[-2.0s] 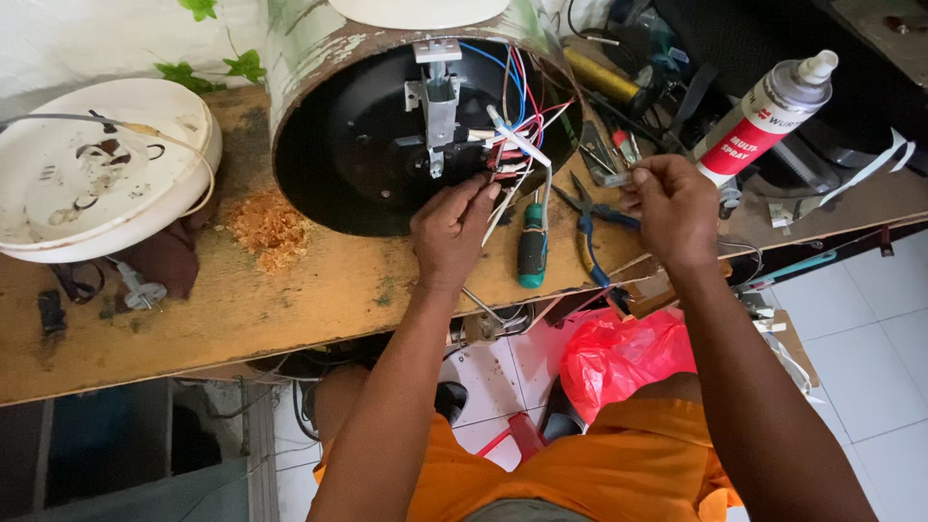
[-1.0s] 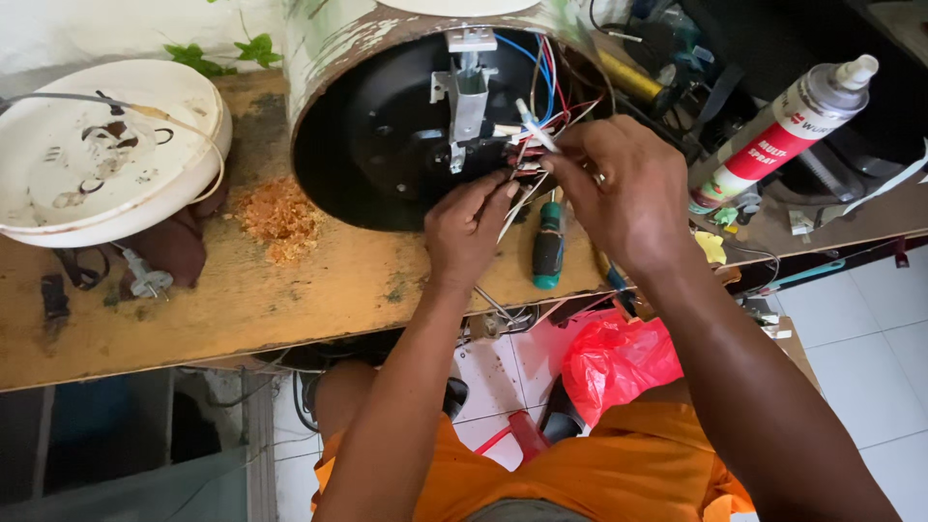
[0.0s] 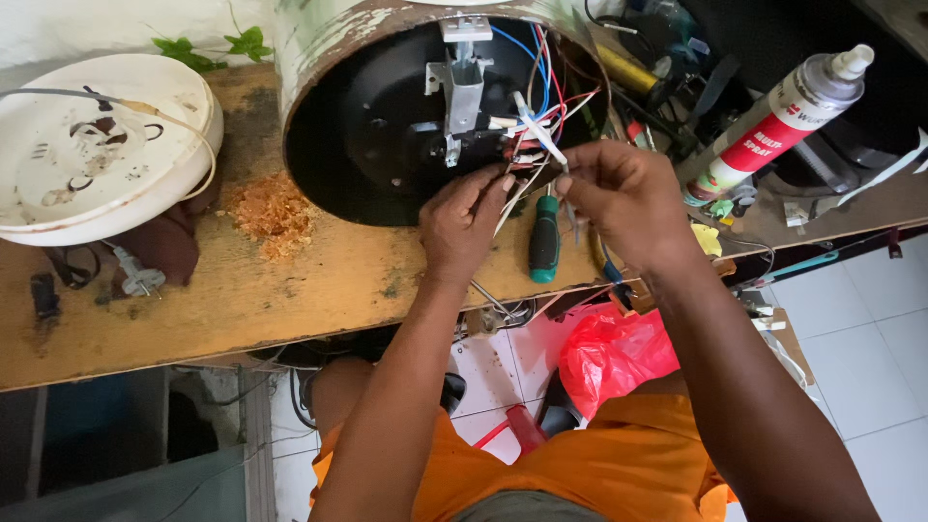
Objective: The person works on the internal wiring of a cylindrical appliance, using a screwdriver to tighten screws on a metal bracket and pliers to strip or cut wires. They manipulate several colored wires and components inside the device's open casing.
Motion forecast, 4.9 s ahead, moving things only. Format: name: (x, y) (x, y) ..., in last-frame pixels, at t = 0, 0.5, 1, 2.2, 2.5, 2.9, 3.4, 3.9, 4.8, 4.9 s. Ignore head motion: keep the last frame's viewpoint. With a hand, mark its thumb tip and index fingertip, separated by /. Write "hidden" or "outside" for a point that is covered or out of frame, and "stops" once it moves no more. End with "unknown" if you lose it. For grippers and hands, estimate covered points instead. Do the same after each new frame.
left hand: (506, 176)/(505, 167) (506, 179)/(501, 164) (498, 143)/(506, 112) (495, 138)/(505, 114) (468, 174)/(493, 139) (475, 210)/(475, 187) (496, 192)/(489, 178) (483, 190)/(480, 177) (508, 170)/(505, 166) (512, 173)/(508, 167)
right hand: (559, 184)/(559, 164) (565, 177)/(556, 153) (561, 161)/(562, 143) (581, 156)/(567, 161) (564, 185)/(553, 170) (532, 174)/(532, 166) (513, 168)/(516, 165) (513, 164)/(514, 153) (523, 155)/(517, 155) (519, 160)/(513, 160)

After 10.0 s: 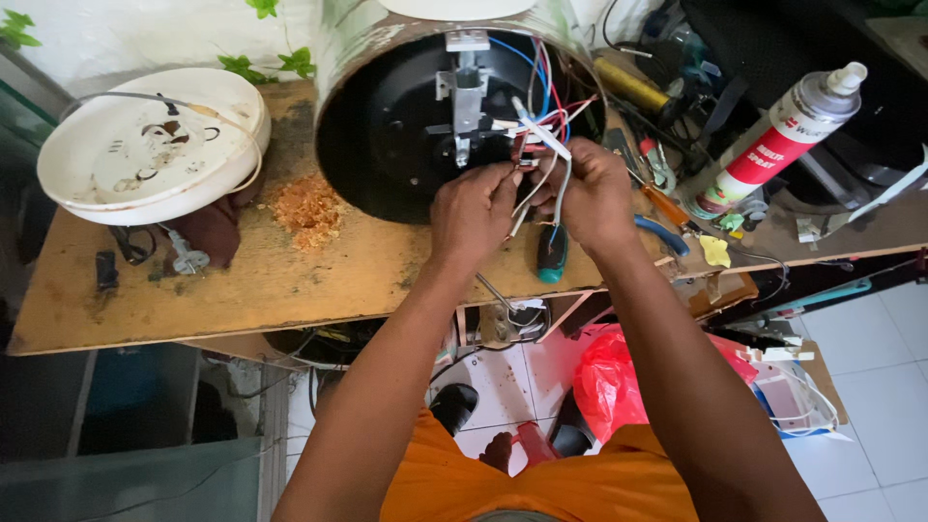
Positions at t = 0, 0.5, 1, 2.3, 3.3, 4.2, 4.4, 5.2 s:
blue-handled pliers: (658, 232) (658, 232) (658, 232) (658, 232) (607, 211) (646, 230) stops
right hand: (542, 157)/(540, 166) (544, 151)/(539, 157) (522, 160)/(529, 161) (519, 159)/(516, 164) (596, 236)/(624, 231) (543, 161)/(544, 152) (536, 155)/(537, 154) (510, 171)/(521, 174)

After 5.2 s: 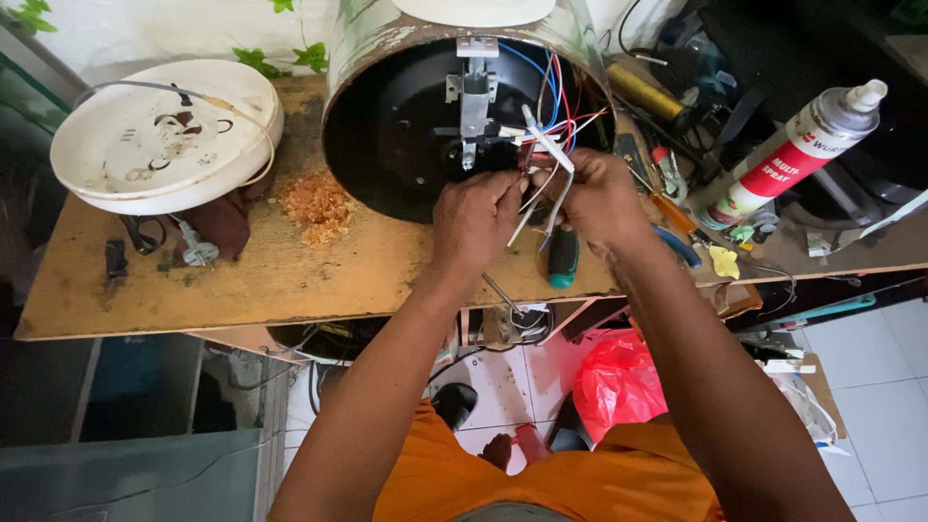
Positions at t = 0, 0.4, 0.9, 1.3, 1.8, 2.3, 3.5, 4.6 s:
bundle of colored wires with white sleeves: (545, 148) (536, 145) (535, 146) (535, 145) (533, 149) (539, 148) (519, 145) (544, 146)
left hand: (519, 180)/(525, 182) (517, 178)/(517, 180) (518, 182)/(518, 180) (517, 181)/(515, 181) (516, 181)/(515, 183) (522, 181)/(520, 189) (507, 188)/(502, 195) (480, 140)/(429, 36)
right hand: (524, 176)/(535, 179) (515, 163)/(525, 169) (534, 173)/(535, 173) (536, 174)/(535, 165) (530, 165)/(526, 164) (533, 171)/(534, 174) (518, 169)/(517, 167) (527, 176)/(523, 173)

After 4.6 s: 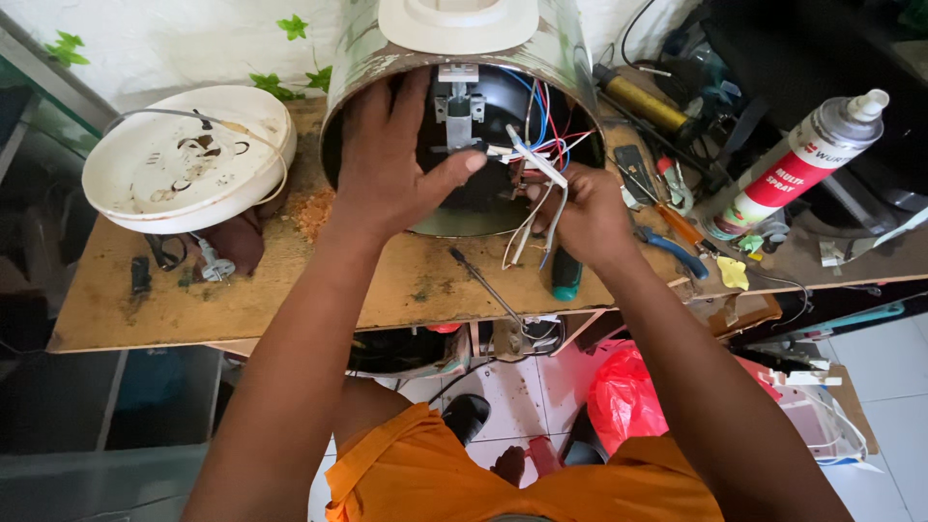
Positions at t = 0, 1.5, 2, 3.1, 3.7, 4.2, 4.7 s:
bundle of colored wires with white sleeves: (536, 164) (572, 163) stops
left hand: (477, 158)/(428, 61) (419, 114)/(408, 63) (413, 112)/(400, 64) (424, 119)/(403, 69) (434, 126)/(415, 74) (446, 142)/(416, 78) (435, 151)/(407, 86)
right hand: (529, 189)/(524, 187) (555, 215)/(564, 180) (735, 263)/(728, 245) (716, 267)/(709, 258) (674, 287)/(669, 281) (655, 292)/(655, 288) (639, 298)/(641, 296)

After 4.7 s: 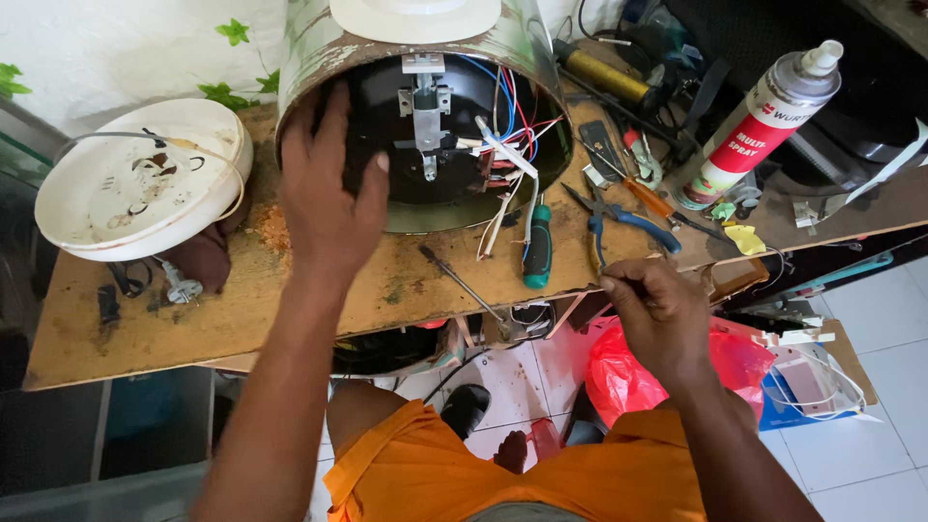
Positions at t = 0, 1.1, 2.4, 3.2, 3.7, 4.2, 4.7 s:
green-handled screwdriver: (538, 239) (540, 238) (584, 452) (585, 448) (588, 456) (584, 450) (551, 369)
left hand: (376, 153)/(339, 87) (510, 373)/(512, 362) (468, 291)/(472, 289) (474, 300)/(479, 297) (468, 299)/(475, 299) (464, 293)/(477, 298) (458, 175)/(482, 177)
right hand: (608, 280)/(610, 278) (521, 267)/(548, 230) (587, 486)/(587, 428) (587, 480)/(587, 424) (603, 493)/(592, 429) (599, 485)/(583, 424) (563, 410)/(558, 337)

